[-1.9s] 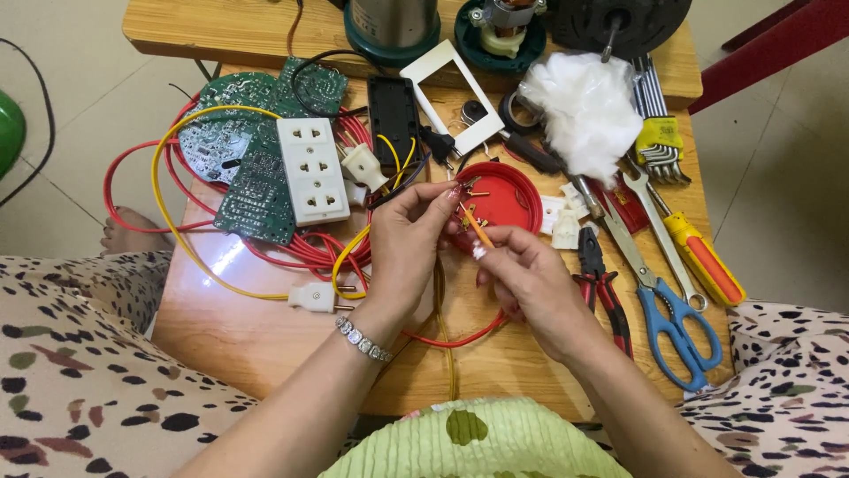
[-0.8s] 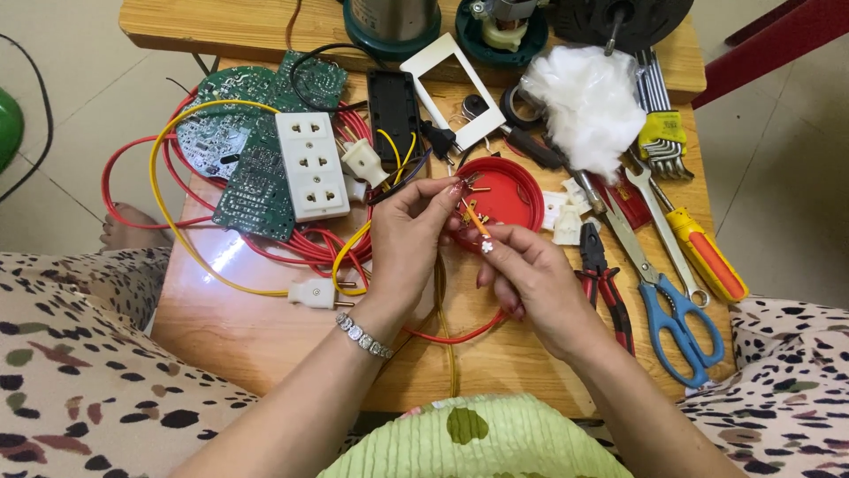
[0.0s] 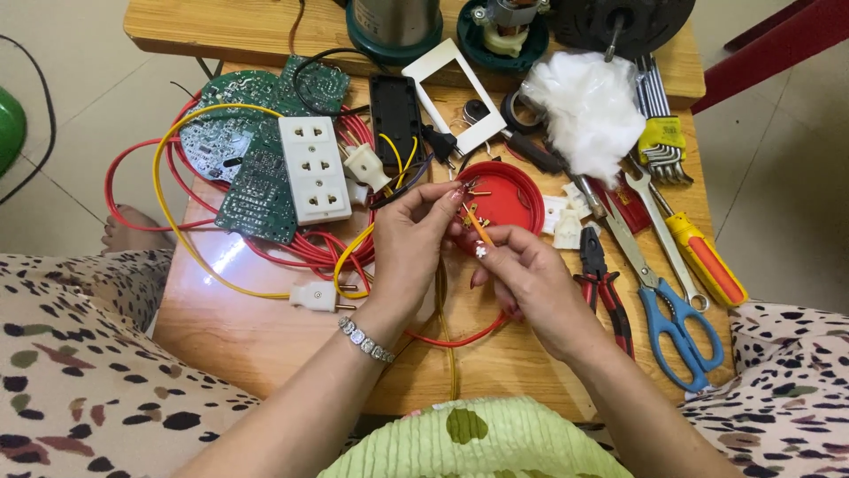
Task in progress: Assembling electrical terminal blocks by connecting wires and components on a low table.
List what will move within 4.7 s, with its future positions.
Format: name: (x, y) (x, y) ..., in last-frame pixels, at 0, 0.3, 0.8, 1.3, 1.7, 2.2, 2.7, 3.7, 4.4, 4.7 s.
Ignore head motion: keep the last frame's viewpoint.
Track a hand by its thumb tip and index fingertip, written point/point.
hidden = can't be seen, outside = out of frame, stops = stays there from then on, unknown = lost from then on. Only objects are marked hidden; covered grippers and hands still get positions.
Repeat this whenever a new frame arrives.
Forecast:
small orange screwdriver: (490, 244) (488, 247) (489, 246) (488, 245) (490, 246) (488, 245) (490, 247) (486, 248) (548, 229) (542, 226)
small brass terminal pin: (460, 198) (460, 201) (461, 198) (463, 199) (465, 200) (463, 199) (464, 201) (461, 201) (472, 204) (484, 220)
left hand: (457, 197)/(459, 187) (456, 198)/(459, 189) (458, 198)/(459, 188) (461, 198)/(461, 187) (462, 199)/(462, 189) (461, 200)/(462, 189) (460, 199)/(463, 190) (464, 194)/(462, 187) (455, 198)/(460, 195) (463, 211)/(469, 207)
right hand: (484, 248)/(472, 234) (498, 240)/(472, 241) (495, 240)/(468, 239) (495, 238)/(471, 236) (485, 248)/(478, 235) (491, 244)/(476, 233) (492, 243)/(479, 233) (485, 244)/(473, 236) (510, 221)/(509, 207) (500, 223)/(502, 216)

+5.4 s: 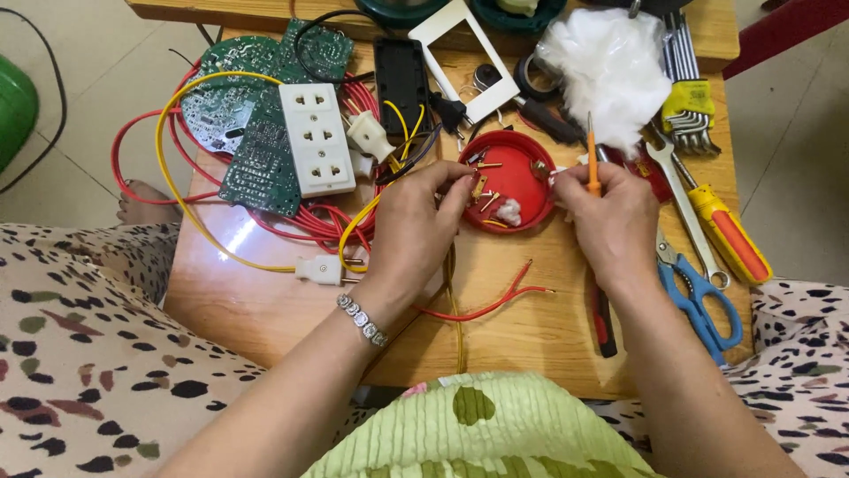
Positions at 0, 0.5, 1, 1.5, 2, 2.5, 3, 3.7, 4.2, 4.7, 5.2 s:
small orange screwdriver: (593, 179) (542, 186) (518, 210) (496, 224) (511, 220) (520, 216) (529, 210) (535, 210) (529, 207) (524, 192) (507, 202)
white two-pin plug with yellow cord: (370, 134) (370, 134) (370, 134) (370, 134) (367, 140) (392, 129) (447, 138) (443, 135) (446, 132) (442, 154) (457, 174)
left hand: (468, 180)/(475, 173) (452, 184)/(464, 169) (450, 197)/(461, 178) (456, 194)/(451, 192) (421, 190)/(406, 175) (424, 191)/(403, 169) (438, 209)/(438, 163) (455, 194)/(443, 165) (464, 215)/(446, 158) (481, 227)/(411, 124) (481, 236)/(445, 160)
right hand: (559, 184)/(559, 183) (521, 205)/(524, 192) (500, 219)/(493, 194) (499, 242)/(475, 208) (508, 243)/(494, 201) (513, 232)/(502, 198) (514, 225)/(505, 200) (516, 217)/(507, 200) (515, 217)/(507, 203) (498, 191)/(495, 178) (474, 209)/(477, 188)

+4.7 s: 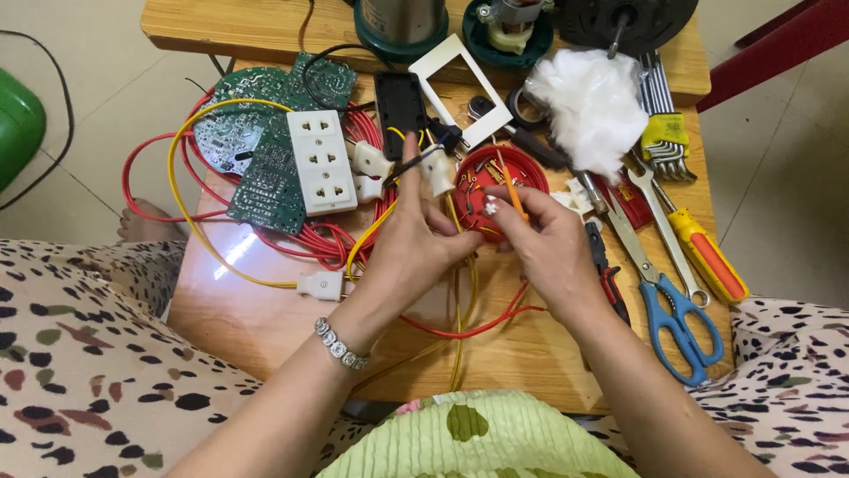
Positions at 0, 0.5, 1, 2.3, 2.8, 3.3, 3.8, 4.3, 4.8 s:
small orange screwdriver: (517, 206) (500, 215) (512, 219) (555, 226) (554, 234) (565, 235) (521, 218) (505, 231) (514, 229)
white two-pin plug with yellow cord: (438, 170) (452, 189) (464, 200) (565, 173) (583, 176) (572, 166) (466, 173) (461, 180) (463, 180)
left hand: (476, 240)/(409, 140) (475, 248)/(441, 175) (482, 247)/(445, 203) (513, 309)/(504, 289) (514, 267)/(485, 246) (507, 213)/(498, 237) (479, 194)/(467, 171) (461, 205)/(454, 187) (455, 210)/(452, 178)
right hand: (492, 205)/(490, 192) (469, 221)/(472, 202) (491, 229)/(485, 206) (529, 199)/(536, 189) (542, 191)/(547, 194) (532, 183)/(547, 191) (475, 221)/(491, 202) (509, 252)/(502, 212) (518, 247)/(501, 207)

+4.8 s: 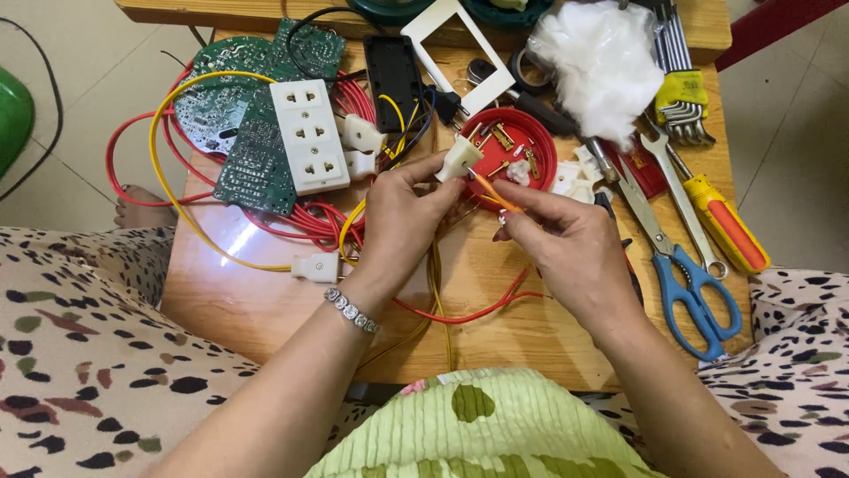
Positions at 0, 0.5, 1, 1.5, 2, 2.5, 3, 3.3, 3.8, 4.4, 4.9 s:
small orange screwdriver: (512, 208) (514, 208) (519, 207) (518, 207) (520, 214) (522, 207) (514, 204) (518, 215) (513, 208) (517, 216) (520, 227)
white two-pin plug with yellow cord: (459, 159) (469, 161) (479, 159) (477, 163) stops
left hand: (451, 190)/(447, 158) (466, 187)/(470, 146) (470, 188)/(480, 148) stops
right hand: (517, 227)/(499, 185) (520, 217)/(508, 183) (523, 216)/(515, 184) (520, 225)/(504, 195) (521, 223)/(516, 198) (528, 219)/(519, 181) (521, 227)/(512, 200) (526, 217)/(511, 198) (518, 221)/(508, 193) (519, 221)/(509, 202) (522, 229)/(513, 204)

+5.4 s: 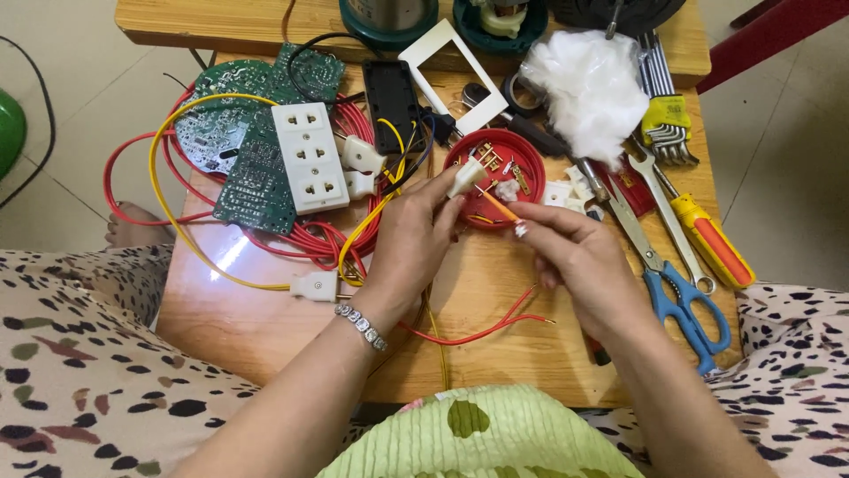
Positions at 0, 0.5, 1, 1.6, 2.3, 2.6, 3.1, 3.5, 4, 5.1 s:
right hand: (519, 228)/(516, 205) (521, 237)/(516, 214) (514, 238)/(518, 211) (522, 234)/(522, 208) (510, 239)/(511, 214) (512, 230)/(512, 214) (515, 235)/(509, 207) (524, 228)/(516, 206) (522, 220)/(512, 221) (531, 224)/(511, 214)

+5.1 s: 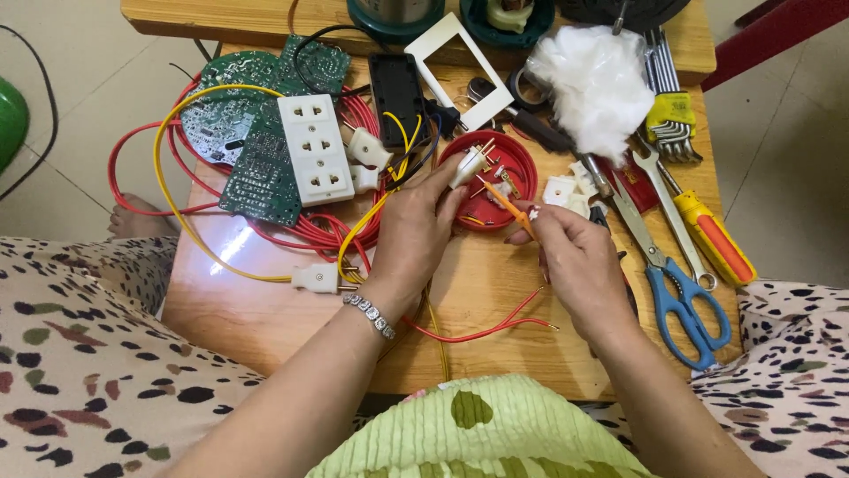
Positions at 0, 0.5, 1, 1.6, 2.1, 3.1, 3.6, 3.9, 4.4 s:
small orange screwdriver: (521, 218) (522, 217) (523, 214) (528, 210) (548, 209) (500, 210) (505, 208) (506, 203) (615, 172)
white two-pin plug with yellow cord: (470, 165) (470, 160) (456, 152) (456, 148) (469, 155) (447, 147) (449, 147) (446, 146) (455, 146)
white plug cover half: hidden hidden (478, 163) (484, 196) (484, 196) (484, 196) (481, 203) (478, 200) (576, 173)
left hand: (461, 194)/(465, 158) (461, 172)/(468, 156) (471, 188)/(453, 158) (466, 180)/(445, 155) (469, 181)/(458, 156) (450, 174)/(439, 144) (448, 176)/(437, 145) (448, 175)/(439, 144) (451, 173)/(446, 146)
right hand: (536, 219)/(517, 209) (516, 239)/(514, 207) (515, 231)/(517, 202) (526, 227)/(526, 202) (517, 210)/(516, 194) (482, 213)/(481, 197) (473, 212)/(509, 202) (492, 210)/(508, 192) (600, 181)/(613, 165)

